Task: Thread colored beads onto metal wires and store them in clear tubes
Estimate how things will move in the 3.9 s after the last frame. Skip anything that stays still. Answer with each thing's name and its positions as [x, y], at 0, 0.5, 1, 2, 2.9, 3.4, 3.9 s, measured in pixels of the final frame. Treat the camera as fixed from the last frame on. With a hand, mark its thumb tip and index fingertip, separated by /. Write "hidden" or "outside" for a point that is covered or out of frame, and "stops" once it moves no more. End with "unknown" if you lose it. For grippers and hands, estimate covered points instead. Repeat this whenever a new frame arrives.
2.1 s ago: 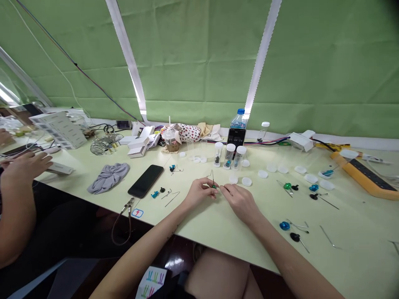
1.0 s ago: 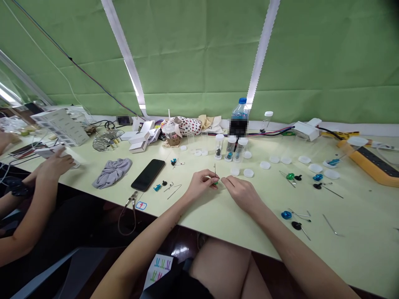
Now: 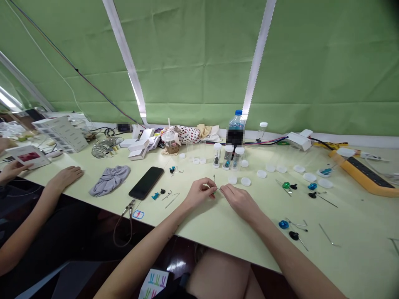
right hand: [225, 193]/[223, 194] [226, 191]/[223, 192] [226, 192]/[223, 191] [225, 191]/[223, 191] [223, 191]/[221, 193] [222, 192]/[218, 188] [229, 192]/[219, 188]

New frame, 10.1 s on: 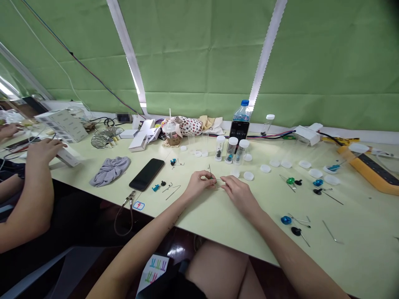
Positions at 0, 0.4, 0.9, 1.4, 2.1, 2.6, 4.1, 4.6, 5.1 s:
left hand: [218, 181]/[216, 181] [220, 184]/[217, 182] [220, 186]/[218, 182] [220, 184]/[219, 182] [221, 184]/[218, 183] [220, 186]/[219, 182] [219, 186]/[215, 182] [217, 181]/[215, 177] [210, 171]/[214, 169]
right hand: [224, 186]/[220, 180] [233, 188]/[221, 182] [228, 182]/[221, 181] [226, 183]/[223, 186] [229, 184]/[222, 184] [229, 186]/[223, 186] [226, 183]/[221, 188] stops

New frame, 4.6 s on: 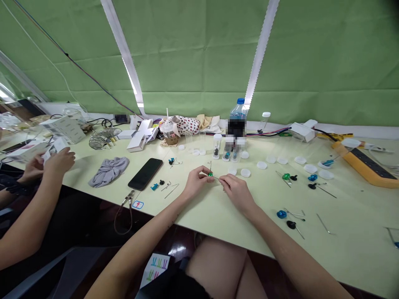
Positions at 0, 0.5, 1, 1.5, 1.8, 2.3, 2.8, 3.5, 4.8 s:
green bead on bent metal wire: [211, 174] [208, 169] [208, 170] [206, 172] [206, 171] stops
thin metal wire: [216, 179] [216, 181] [216, 181] [215, 185] stops
left hand: [214, 179]/[212, 175] [208, 169]/[212, 167] [207, 170]/[209, 168] [205, 168]/[207, 169] [206, 168]/[206, 168] [205, 167]/[205, 168] [204, 167]/[207, 164] [208, 169]/[210, 166] [207, 168]/[209, 164]

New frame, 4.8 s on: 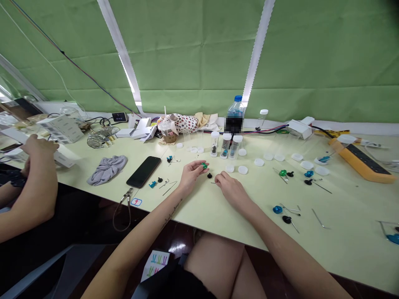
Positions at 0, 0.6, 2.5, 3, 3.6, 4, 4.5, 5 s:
green bead on bent metal wire: [204, 166] [206, 168] [214, 176] [216, 178] [203, 168] [202, 167] [202, 163] [201, 163]
thin metal wire: [213, 183] [217, 182] [222, 182] [220, 170] [198, 157] [198, 157] [198, 158] hidden
left hand: [204, 165]/[206, 162] [206, 167]/[205, 163] [216, 177]/[220, 177] [217, 182]/[219, 181] [203, 164]/[207, 163] [202, 165]/[206, 164] [204, 167]/[205, 163] [201, 165]/[203, 159]
right hand: [220, 182]/[218, 185] [220, 181]/[219, 183] [229, 168]/[225, 165] [225, 169]/[223, 169] [222, 180]/[219, 181] [226, 180]/[220, 179] [227, 179]/[221, 179] [210, 175]/[209, 172]

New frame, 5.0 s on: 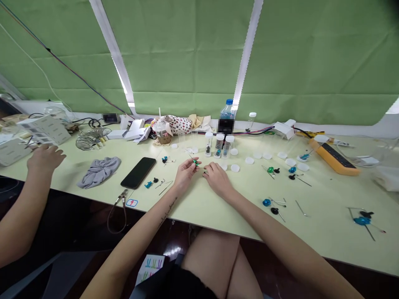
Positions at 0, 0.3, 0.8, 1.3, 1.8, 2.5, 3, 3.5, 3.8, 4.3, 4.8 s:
green bead on bent metal wire: [196, 163] [198, 158] [201, 161] [197, 162] [202, 164] stops
left hand: [196, 164]/[198, 158] [198, 158]/[199, 155] [201, 161]/[201, 158] [200, 163]/[200, 161] [202, 163]/[204, 161] [204, 165]/[206, 162] [207, 166]/[209, 162] [207, 166]/[208, 163] stops
right hand: [205, 174]/[204, 171] [208, 172]/[205, 170] [212, 169]/[206, 170] [197, 186]/[198, 184] [208, 173]/[205, 174] [211, 170]/[209, 167] [211, 170]/[211, 169] stops

